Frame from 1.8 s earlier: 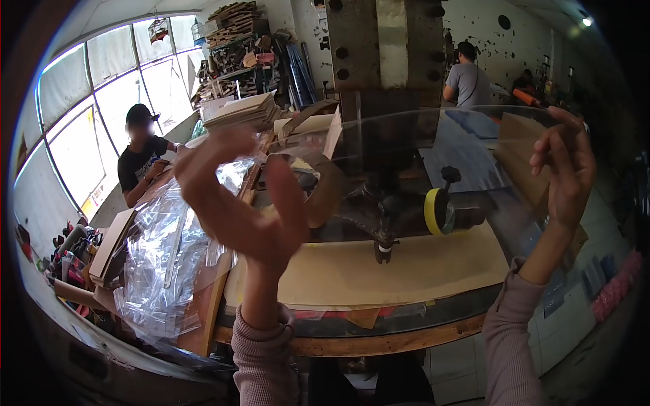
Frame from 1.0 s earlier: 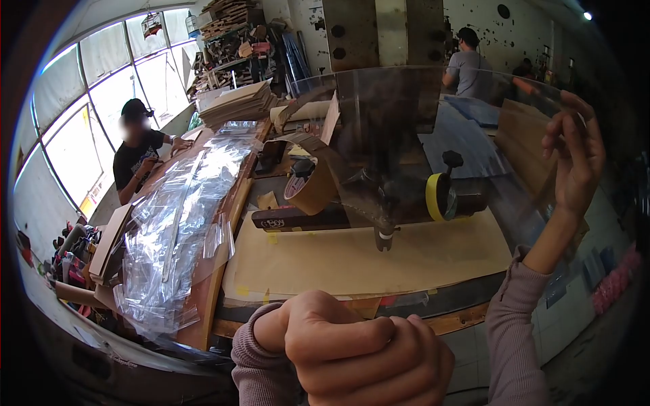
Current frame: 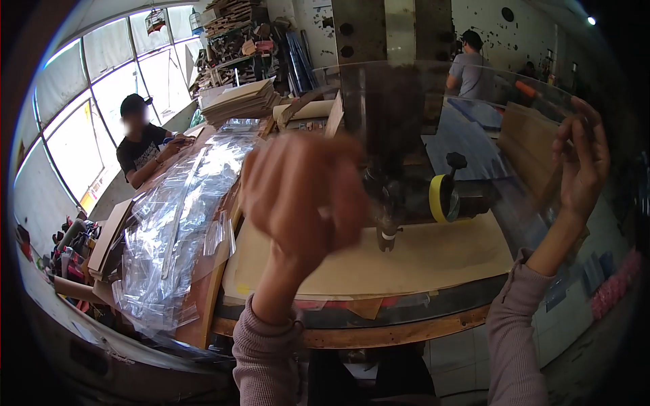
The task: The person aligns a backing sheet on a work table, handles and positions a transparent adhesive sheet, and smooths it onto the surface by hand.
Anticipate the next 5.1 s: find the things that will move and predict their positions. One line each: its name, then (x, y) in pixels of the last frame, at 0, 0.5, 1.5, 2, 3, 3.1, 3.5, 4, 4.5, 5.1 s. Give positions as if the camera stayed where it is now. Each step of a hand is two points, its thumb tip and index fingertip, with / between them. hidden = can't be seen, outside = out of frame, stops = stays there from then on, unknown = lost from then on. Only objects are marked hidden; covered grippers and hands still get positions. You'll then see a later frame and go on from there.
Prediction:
clear plastic sheet: (442, 147) (438, 142) (414, 131) (412, 132) (412, 132) (413, 132) (404, 142) stops
left hand: (340, 145)/(345, 154) (326, 116)/(313, 93) (288, 102)/(284, 92) (286, 105)/(279, 92) (284, 101)/(275, 88) (285, 102)/(274, 86) (284, 106)/(278, 102) stops
right hand: (578, 122)/(568, 95) (574, 121)/(565, 95) (551, 116)/(539, 100) (546, 115)/(535, 100) (544, 119)/(532, 101) (544, 119)/(533, 102) (535, 119)/(519, 103) (524, 109)/(516, 104) (530, 106)/(518, 91) (532, 109)/(521, 92)

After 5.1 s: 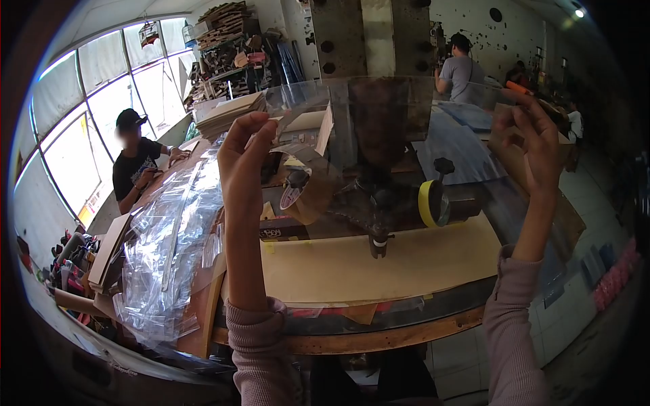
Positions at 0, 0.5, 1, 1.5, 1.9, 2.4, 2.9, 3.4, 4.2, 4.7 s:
clear plastic sheet: (388, 152) (387, 151) (385, 150) (384, 151) (377, 153) (375, 156) (370, 156) (380, 159) (540, 245) (533, 248)
left hand: (270, 123)/(266, 118) (266, 121)/(264, 116) (263, 121)/(260, 115) (261, 124)/(253, 112) (250, 121)/(246, 113) (252, 119)/(245, 109) (253, 117)/(243, 108) (255, 119)/(248, 108) (174, 133)/(173, 115) (154, 133)/(157, 119)
right hand: (515, 109)/(503, 94) (512, 109)/(501, 96) (513, 109)/(500, 97) (514, 109)/(501, 97) (507, 110)/(494, 98) (506, 119)/(491, 101) (495, 122)/(474, 118) (502, 139)/(490, 133) (563, 292)/(568, 286) (544, 289)/(555, 283)

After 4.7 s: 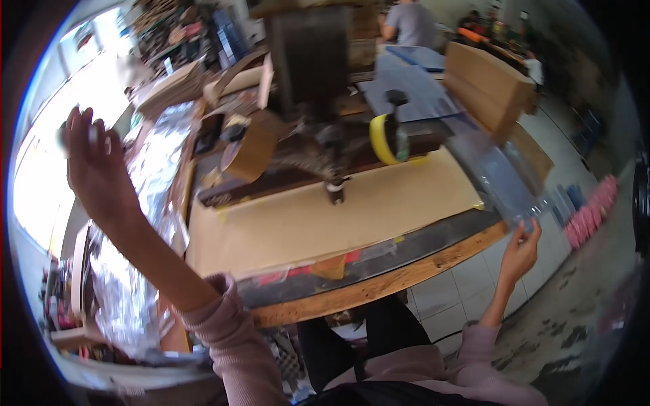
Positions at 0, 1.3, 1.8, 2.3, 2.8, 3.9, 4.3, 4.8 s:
clear plastic sheet: hidden hidden hidden hidden (432, 97) (413, 88) (409, 73) (492, 77)
left hand: (77, 123)/(81, 108) (335, 271)/(295, 237) (314, 265)/(279, 245) (223, 304)/(194, 297) (231, 293)/(208, 275) (231, 284)/(218, 273) stops
right hand: (522, 224)/(532, 218) (353, 301)/(373, 250) (336, 280)/(339, 241) (339, 282)/(341, 244) (398, 259)/(394, 237) (459, 106)/(461, 105) (445, 60)/(439, 59) (594, 76)/(579, 62)

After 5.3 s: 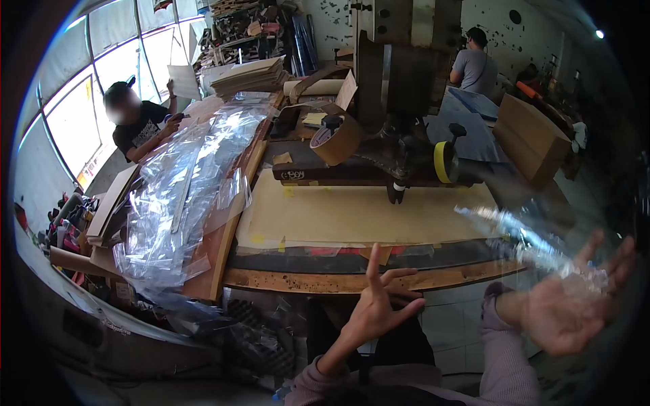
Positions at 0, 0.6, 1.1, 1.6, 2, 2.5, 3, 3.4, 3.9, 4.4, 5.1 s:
clear plastic sheet: (498, 223) (482, 317) (411, 320) (403, 310) (401, 299) (397, 297) (381, 299) (373, 290) (373, 289) (372, 287) (380, 294)
left hand: (417, 296)/(373, 244) (392, 286)/(384, 234) (345, 336)/(337, 309) (332, 291)/(322, 271) (334, 274)/(323, 256) (332, 267)/(320, 249) (303, 257)/(301, 250) (303, 256)/(300, 251) (302, 257)/(300, 252) (301, 258)/(300, 253) (307, 256)/(302, 250)
right hand: (594, 337)/(597, 316) (603, 257)/(602, 259) (487, 331)/(479, 342) (475, 312)/(468, 326) (469, 301)/(463, 313) (469, 291)/(463, 303) (466, 315)/(438, 323) (364, 368)/(362, 362) (370, 361)/(367, 357) (371, 359)/(368, 356) (387, 353)/(389, 349)

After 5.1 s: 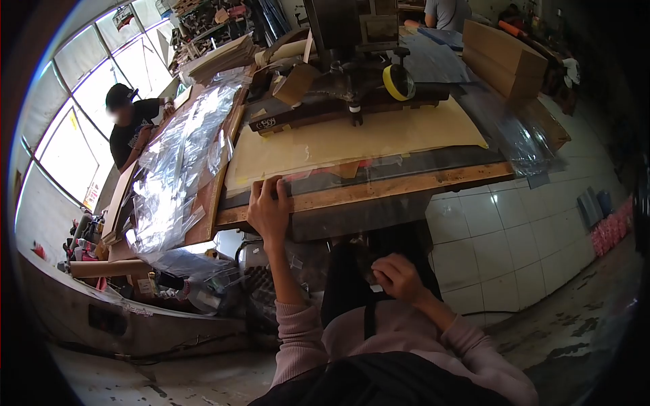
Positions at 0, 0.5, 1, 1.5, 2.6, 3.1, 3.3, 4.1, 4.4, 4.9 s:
right hand: (377, 271)/(377, 266) (400, 172)/(409, 156) stops

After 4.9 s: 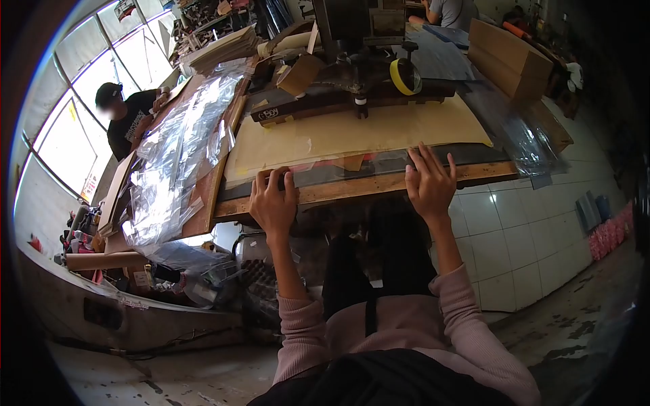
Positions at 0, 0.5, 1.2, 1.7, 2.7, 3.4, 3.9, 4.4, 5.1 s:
clear plastic sheet: (354, 194) (353, 195) (357, 192) (357, 159) (352, 140) (352, 140) (353, 140) (354, 143) (364, 140)
left hand: (288, 174)/(285, 171) (289, 174)/(284, 171) (289, 175)/(285, 171) (298, 154)/(290, 137) (317, 143)/(308, 123) (317, 140)/(309, 119) (318, 143)/(308, 123) (328, 159)/(313, 131) (328, 163)/(319, 134)
right hand: (410, 167)/(414, 151) (388, 181)/(403, 153) (360, 247)/(347, 202) (423, 148)/(421, 142) (412, 130)/(403, 109) (412, 128)/(402, 109) (414, 128)/(404, 111) (415, 125)/(407, 111) (415, 121)/(409, 111)

